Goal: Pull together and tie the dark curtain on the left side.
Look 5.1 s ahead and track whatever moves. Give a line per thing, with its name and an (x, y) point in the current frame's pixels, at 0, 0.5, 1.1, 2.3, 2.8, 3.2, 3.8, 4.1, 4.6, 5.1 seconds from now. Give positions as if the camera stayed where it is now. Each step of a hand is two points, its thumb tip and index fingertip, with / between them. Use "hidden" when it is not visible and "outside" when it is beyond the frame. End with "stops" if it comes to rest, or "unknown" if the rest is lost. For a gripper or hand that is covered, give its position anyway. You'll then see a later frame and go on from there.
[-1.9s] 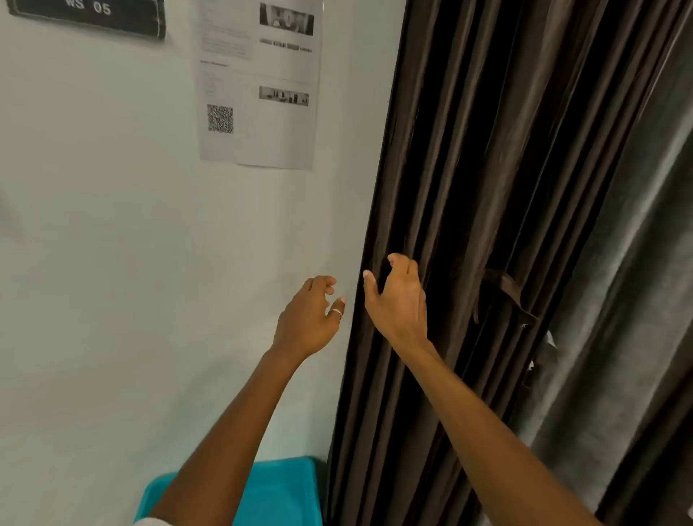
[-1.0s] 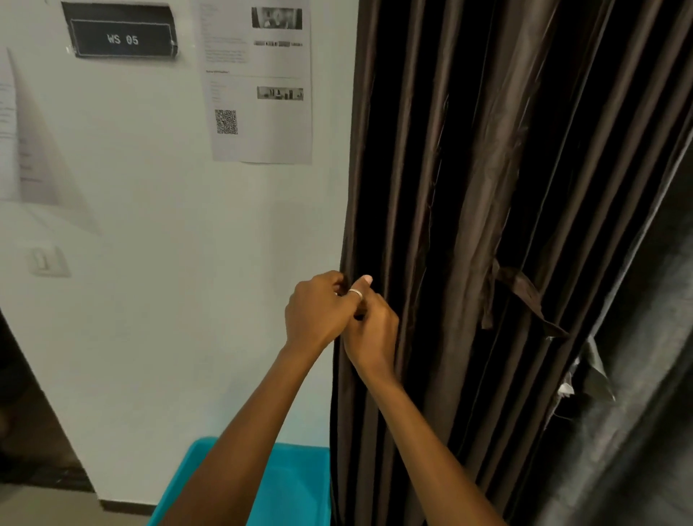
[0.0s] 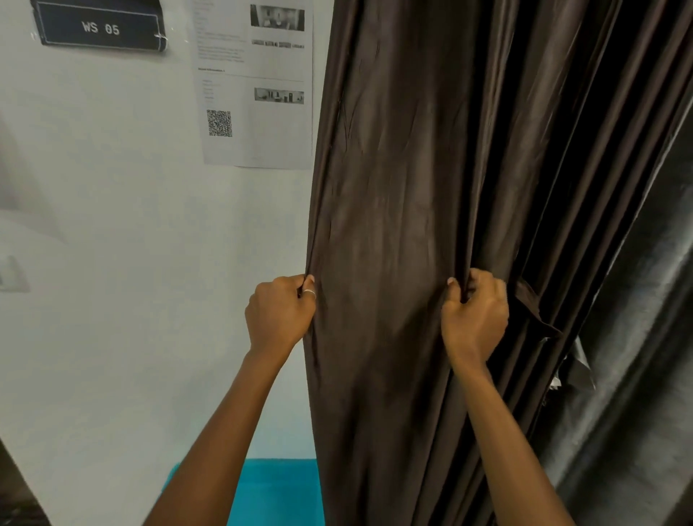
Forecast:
dark brown curtain: (401, 266) (407, 265) (408, 264) (404, 285) (412, 279) (418, 274) (411, 278) (418, 278) (397, 277) (401, 268)
left hand: (308, 276)/(305, 303) (342, 285)/(342, 311) (352, 278)/(346, 306) (321, 281)/(321, 312) (362, 286)/(361, 316) (365, 282)/(364, 309) (350, 280)/(348, 307) (343, 279)/(341, 308) (383, 290)/(383, 318) (413, 283)/(380, 314)
right hand: (458, 280)/(468, 277) (354, 304)/(355, 299) (345, 312)/(340, 322) (454, 301)/(458, 297) (366, 308)/(361, 307) (362, 314)/(356, 325) (455, 290)/(508, 282) (484, 297)/(492, 312) (383, 311)/(381, 309) (381, 307)/(375, 322)

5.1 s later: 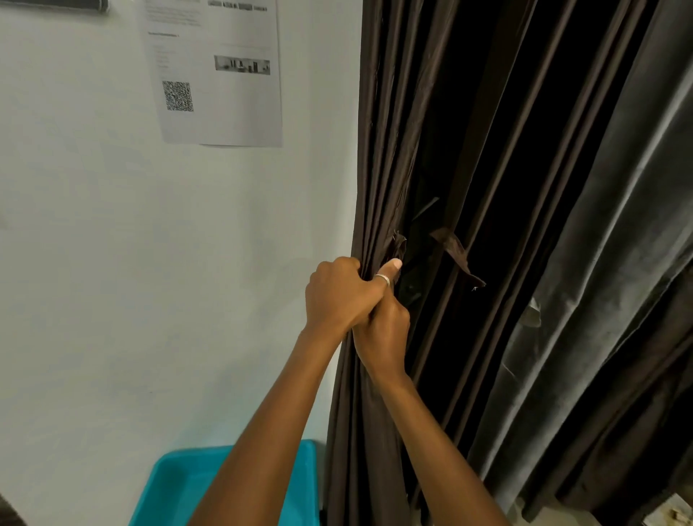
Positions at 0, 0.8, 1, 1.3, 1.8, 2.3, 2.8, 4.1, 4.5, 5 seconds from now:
dark brown curtain: (379, 244) (379, 246) (372, 248) (374, 243) (380, 243) (384, 237) (382, 235) (390, 231) (383, 230) (383, 229)
brown fabric tie strap: (398, 247) hidden hidden hidden hidden hidden hidden (396, 266) (380, 259) (383, 258)
left hand: (392, 259)/(359, 291) (366, 266)/(382, 260) (359, 260)/(367, 262) (362, 262)/(359, 271) (362, 257)/(359, 238) (363, 257)/(359, 238) (363, 258)/(354, 223) (383, 247)/(379, 267) (378, 250)/(377, 253) (372, 243)/(375, 249)
right hand: (361, 285)/(355, 300) (368, 256)/(383, 234) (365, 258)/(378, 238) (371, 255)/(377, 240) (374, 258)/(378, 240) (374, 261)/(382, 237) (371, 261)/(378, 229) (412, 254)/(398, 250) (398, 258)/(388, 237) (359, 288)/(363, 270)

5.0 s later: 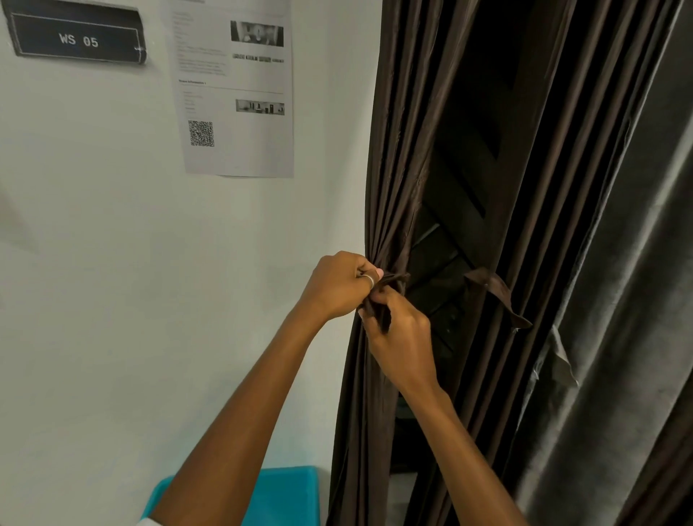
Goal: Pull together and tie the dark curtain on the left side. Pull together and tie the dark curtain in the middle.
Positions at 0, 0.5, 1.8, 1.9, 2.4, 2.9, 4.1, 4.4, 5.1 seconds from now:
brown fabric tie strap: (387, 282) (393, 280) (369, 273) (370, 273) (376, 278) (378, 282) (386, 282) (389, 279) (378, 260)
left hand: (376, 268)/(379, 273) (386, 262)/(384, 264) (371, 277)/(367, 277) (372, 276)/(368, 275) (375, 273)/(372, 275) (375, 274)/(373, 271) (360, 280)/(356, 275) (369, 277)/(362, 276) (425, 304)/(412, 293)
right hand: (363, 310)/(367, 292) (364, 308)/(359, 301) (382, 269)/(377, 263) (377, 283)/(373, 271) (375, 294)/(385, 292) (388, 291)/(390, 290) (408, 287)/(416, 290) (412, 287)/(416, 290) (466, 324)/(462, 320)

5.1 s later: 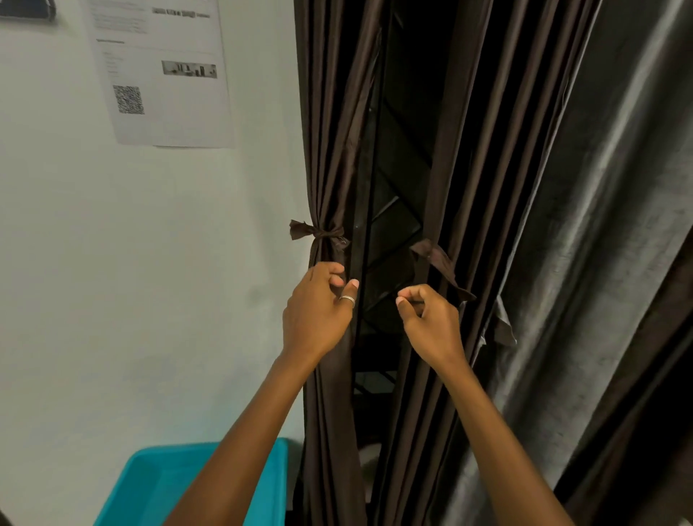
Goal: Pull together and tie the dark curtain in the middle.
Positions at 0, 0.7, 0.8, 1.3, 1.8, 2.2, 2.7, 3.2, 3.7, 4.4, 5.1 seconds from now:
brown fabric tie strap with white patches: (440, 260) (440, 260) (417, 245) (414, 251) (423, 288) (430, 321) (407, 310) (428, 322) (430, 315) (404, 315) (436, 325)
left hand: (353, 278)/(342, 267) (383, 269)/(380, 265) (386, 270)/(385, 267) (425, 252)/(419, 255) (422, 252)/(419, 265) (419, 256)/(413, 256) (401, 251)/(396, 248) (431, 257)/(421, 260) (422, 253)/(418, 269) (399, 251)/(395, 261) (440, 254)/(433, 271)
right hand: (401, 298)/(399, 294) (428, 233)/(456, 214) (427, 245)/(446, 232) (421, 267)/(420, 269) (425, 291)/(418, 274) (453, 261)/(464, 252) (444, 272)/(445, 267) (421, 273)/(415, 272) (473, 269)/(475, 262) (504, 259)/(508, 256) (431, 269)/(423, 274)

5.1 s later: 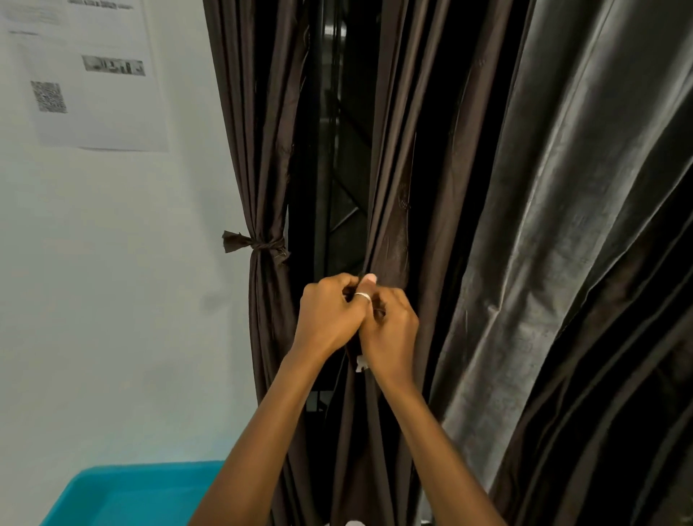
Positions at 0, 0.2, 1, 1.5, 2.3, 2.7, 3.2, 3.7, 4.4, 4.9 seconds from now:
dark brown curtain: (412, 266) (415, 266) (411, 271) (422, 275) (436, 269) (426, 270) (419, 268) (422, 265) (404, 271) (397, 264)
brown fabric tie strap with white patches: (360, 358) (361, 354) (355, 345) (369, 352) (366, 359) (366, 355) (367, 357) (348, 353) (389, 370) (372, 361)
left hand: (374, 275)/(369, 293) (377, 269)/(365, 296) (358, 271)/(352, 300) (377, 277)/(368, 307) (384, 275)/(375, 304) (374, 276)/(363, 307) (374, 277)/(365, 307) (357, 272)/(343, 304) (396, 284)/(388, 310) (393, 272)/(376, 295)
right hand: (367, 291)/(359, 295) (368, 292)/(360, 309) (438, 281)/(457, 269) (411, 306)/(413, 296) (371, 304)/(366, 310) (451, 287)/(473, 275) (431, 278)/(473, 265) (487, 295)/(485, 306) (395, 305)/(390, 286) (393, 312)/(388, 282)

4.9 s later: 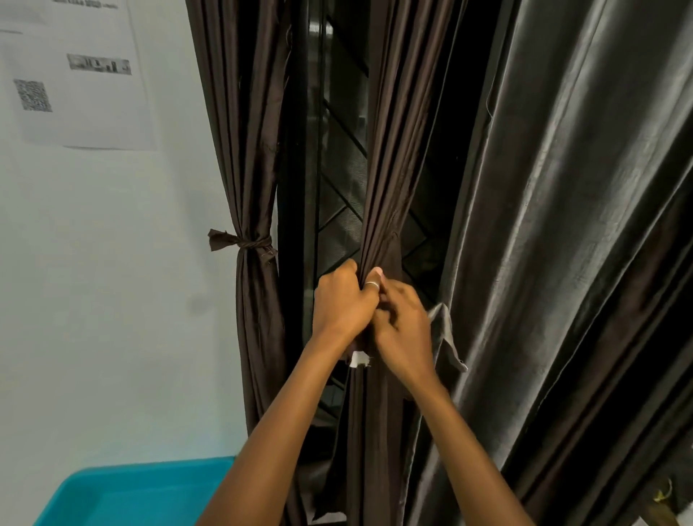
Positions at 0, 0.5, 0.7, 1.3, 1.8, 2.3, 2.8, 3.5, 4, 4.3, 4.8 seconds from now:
dark brown curtain: (381, 258) (382, 259) (381, 261) (383, 261) (361, 258) (355, 255) (365, 258) (366, 253) stops
brown fabric tie strap with white patches: (358, 351) (326, 353) (322, 352) (335, 343) (337, 348) (332, 343) (317, 342) (365, 316) (369, 296) (372, 298) (383, 282)
left hand: (378, 266)/(362, 288) (366, 274)/(367, 268) (363, 275)/(364, 264) (362, 262)/(342, 284) (356, 271)/(352, 288) (362, 260)/(344, 282) (376, 267)/(362, 279) (357, 267)/(346, 272) (362, 259)/(348, 273) (375, 278)/(355, 278) (383, 274)/(376, 277)
right hand: (378, 304)/(373, 276) (403, 266)/(387, 244) (391, 277)/(378, 258) (387, 267)/(403, 266) (350, 302)/(368, 263) (382, 302)/(374, 275) (386, 281)/(368, 275) (383, 275)/(379, 268) (350, 313)/(362, 270) (341, 314)/(369, 263) (356, 319)/(396, 266)

